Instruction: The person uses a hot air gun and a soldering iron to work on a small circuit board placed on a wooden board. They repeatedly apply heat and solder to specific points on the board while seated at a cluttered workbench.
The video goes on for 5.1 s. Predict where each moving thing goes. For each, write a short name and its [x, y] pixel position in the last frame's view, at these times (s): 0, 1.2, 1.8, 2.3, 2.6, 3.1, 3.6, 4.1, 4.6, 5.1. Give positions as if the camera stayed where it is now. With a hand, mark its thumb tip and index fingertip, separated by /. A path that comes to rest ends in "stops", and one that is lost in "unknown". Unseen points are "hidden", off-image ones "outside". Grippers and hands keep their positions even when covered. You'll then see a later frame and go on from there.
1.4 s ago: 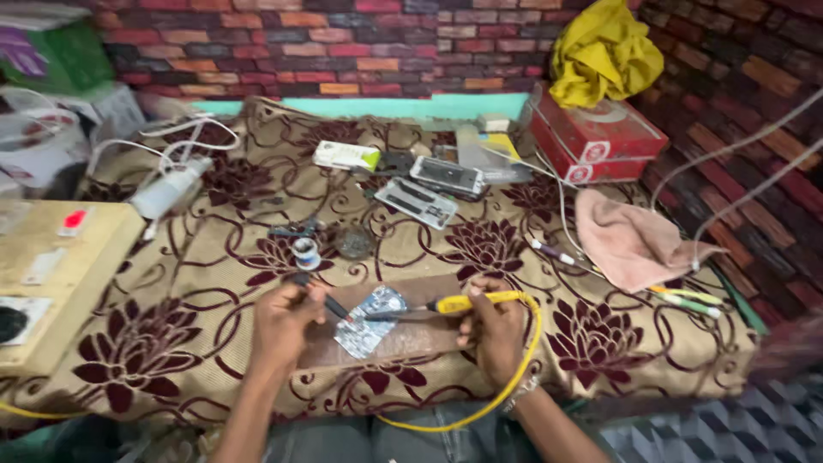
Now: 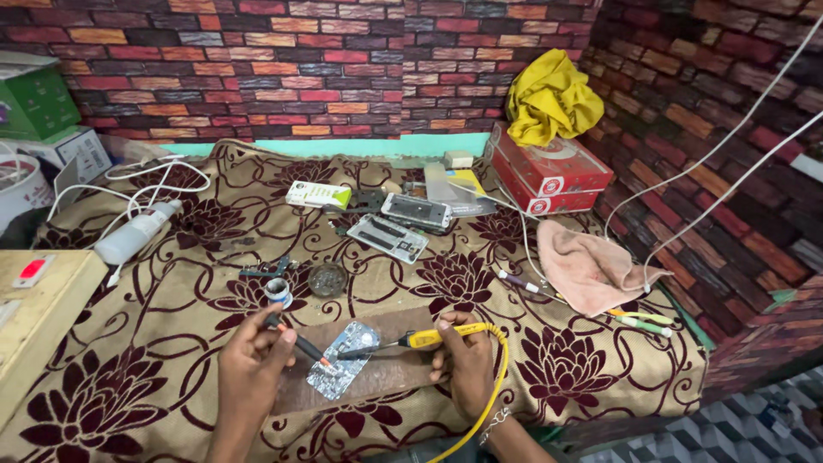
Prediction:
right hand: [442, 323]/[441, 321] [448, 322]/[445, 319] [442, 324]/[441, 320] [458, 325]/[454, 330] [457, 327]/[452, 333] [459, 328]/[454, 333] [456, 326]/[452, 331] stops

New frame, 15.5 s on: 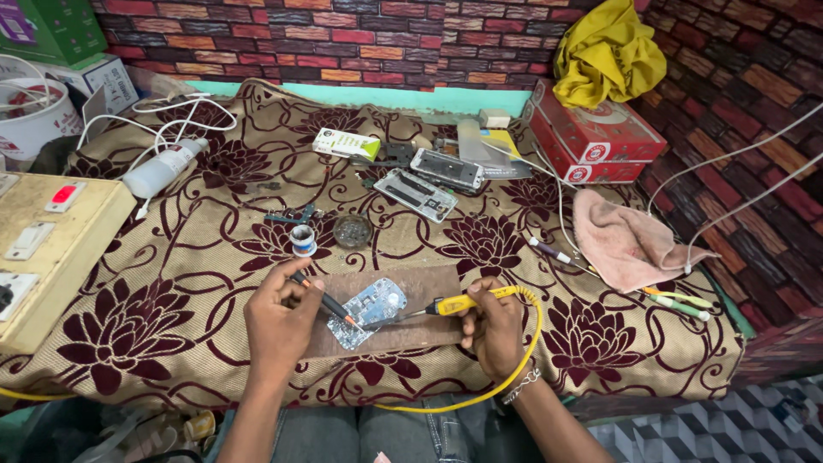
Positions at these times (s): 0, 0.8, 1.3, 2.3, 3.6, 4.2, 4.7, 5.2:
right hand: [475, 287]/[472, 293] [475, 287]/[473, 293] [475, 287]/[472, 292] [476, 287]/[472, 292] [493, 282]/[476, 291] stops

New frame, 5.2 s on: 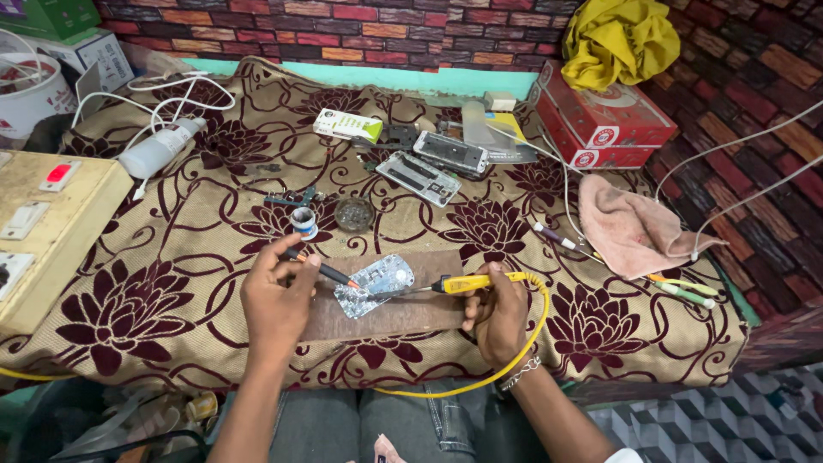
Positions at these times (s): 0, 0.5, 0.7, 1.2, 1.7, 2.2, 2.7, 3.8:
black and orange screwdriver: [329, 271] [331, 274] [332, 273] [333, 274] [335, 276] [339, 276] [334, 285] [315, 283]
left hand: [317, 261]/[302, 237] [321, 263]/[305, 238] [322, 262]/[305, 237] [325, 262]/[307, 237] [325, 262]/[310, 236] [327, 257]/[312, 233] [317, 269]/[308, 253] outside/[395, 446]
right hand: [498, 265]/[480, 276] [495, 265]/[481, 274] [495, 264]/[482, 275] [488, 266]/[482, 274] [486, 268]/[480, 275] [484, 267]/[480, 275] [480, 267]/[476, 276] [477, 266]/[473, 276]

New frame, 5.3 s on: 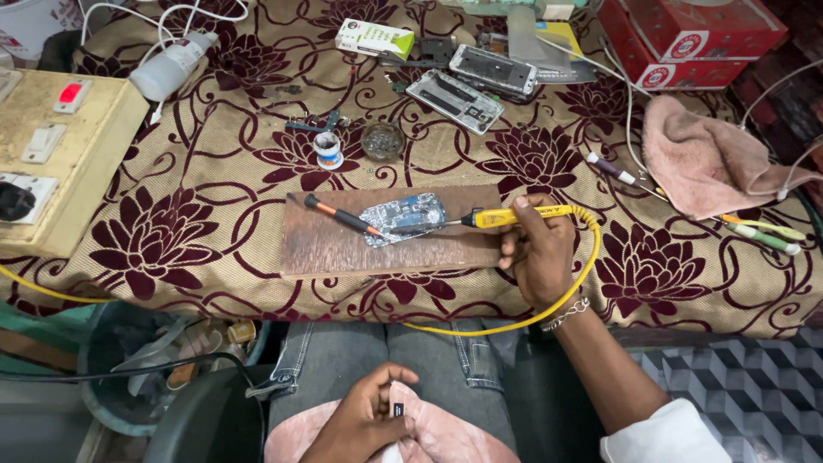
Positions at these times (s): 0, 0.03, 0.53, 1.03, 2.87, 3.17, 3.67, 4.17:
left hand: [413, 428]/[416, 384] [413, 428]/[416, 383] outside/[483, 434] outside outside outside/[451, 457] [423, 408]/[429, 383] [428, 402]/[430, 387]

